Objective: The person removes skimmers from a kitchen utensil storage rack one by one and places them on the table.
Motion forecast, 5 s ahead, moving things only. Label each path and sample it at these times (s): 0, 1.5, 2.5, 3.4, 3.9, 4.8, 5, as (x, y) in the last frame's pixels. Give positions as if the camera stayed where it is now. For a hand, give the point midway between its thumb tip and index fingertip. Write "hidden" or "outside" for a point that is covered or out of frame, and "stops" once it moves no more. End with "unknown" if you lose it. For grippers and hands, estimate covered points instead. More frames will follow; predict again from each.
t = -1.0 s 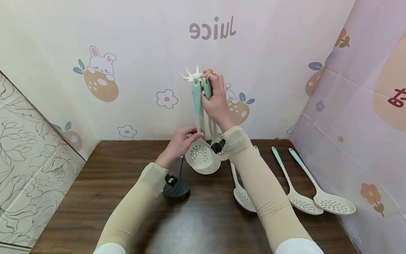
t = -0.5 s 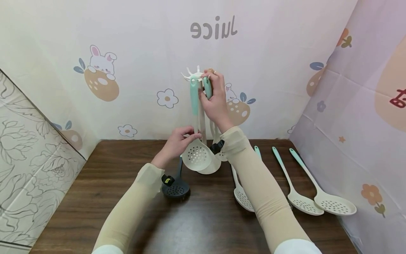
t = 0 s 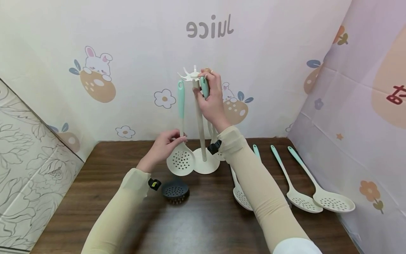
cream skimmer with mint handle: (181, 134) (152, 151) (147, 161) (150, 167) (152, 170) stops
left hand: (191, 140) (160, 151) (154, 163) (158, 168) stops
right hand: (202, 81) (202, 81) (202, 80) (202, 80) (202, 80) (208, 77) (213, 72)

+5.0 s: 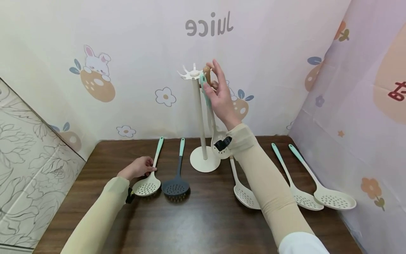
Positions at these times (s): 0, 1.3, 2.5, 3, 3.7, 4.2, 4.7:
cream skimmer with mint handle: (154, 169) (153, 169) (153, 169) (153, 169) (153, 170) (158, 149) (158, 149)
white skimmer with wooden handle: (208, 76) (206, 71) (212, 87) (214, 101) (217, 119) stops
white utensil rack with hooks: (201, 120) (200, 119) (203, 120) (205, 120) (211, 121) stops
left hand: (160, 169) (160, 171) (160, 171) (160, 171) (160, 171) (164, 160) (209, 128)
right hand: (213, 71) (205, 70) (207, 68) (211, 68) (216, 69) (220, 73) (221, 76)

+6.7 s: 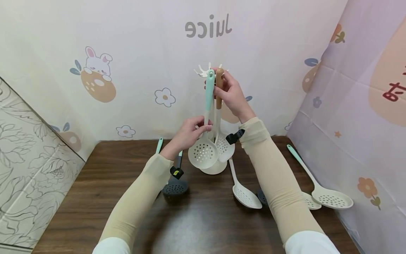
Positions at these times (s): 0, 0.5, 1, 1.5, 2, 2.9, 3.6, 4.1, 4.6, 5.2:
cream skimmer with mint handle: (206, 125) (201, 128) (192, 132) (182, 132) (169, 132) (148, 135) (137, 144) (130, 154) (127, 161) (130, 166)
left hand: (217, 127) (212, 130) (204, 134) (193, 133) (180, 131) (158, 133) (147, 142) (140, 152) (137, 159) (140, 166)

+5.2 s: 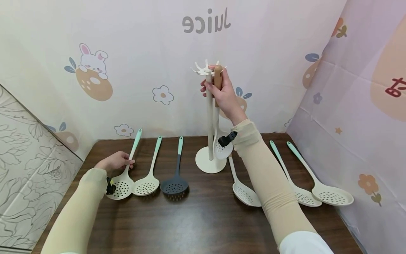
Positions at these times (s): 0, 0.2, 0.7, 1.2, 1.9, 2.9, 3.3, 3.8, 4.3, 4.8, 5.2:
cream skimmer with mint handle: (128, 165) (128, 166) (129, 168) (128, 169) (128, 170) (127, 171) (129, 171) (129, 171) (125, 174) stops
left hand: (138, 165) (138, 165) (137, 165) (136, 166) (136, 167) (136, 167) (136, 167) (136, 167) (153, 141) (202, 133) (224, 133)
right hand: (213, 73) (213, 73) (213, 74) (213, 73) (231, 59) (226, 66) (226, 67) (227, 67) (225, 76) (224, 78) (222, 78)

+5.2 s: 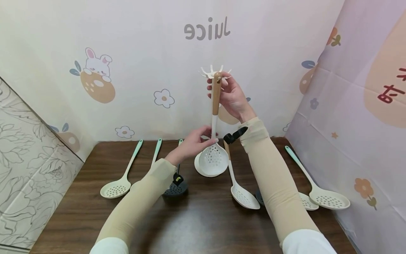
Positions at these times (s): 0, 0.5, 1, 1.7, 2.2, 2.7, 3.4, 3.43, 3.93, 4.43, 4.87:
white skimmer with wooden handle: (214, 127) (215, 129) (215, 130) (214, 133) (203, 134) (184, 133) (154, 133) (152, 133) (127, 135) (111, 147) (105, 149)
left hand: (223, 135) (225, 137) (224, 137) (223, 141) (213, 141) (195, 138) (163, 136) (161, 136) (136, 138) (117, 150) (110, 150)

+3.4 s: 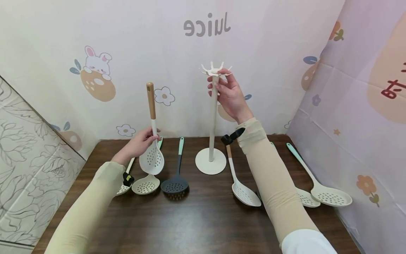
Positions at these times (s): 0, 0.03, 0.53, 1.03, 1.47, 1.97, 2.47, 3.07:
white skimmer with wooden handle: (154, 131) (153, 131) (128, 133) (112, 146) (106, 147) (104, 156) (102, 164) hidden
left hand: (164, 134) (162, 134) (136, 136) (118, 148) (111, 149) unknown

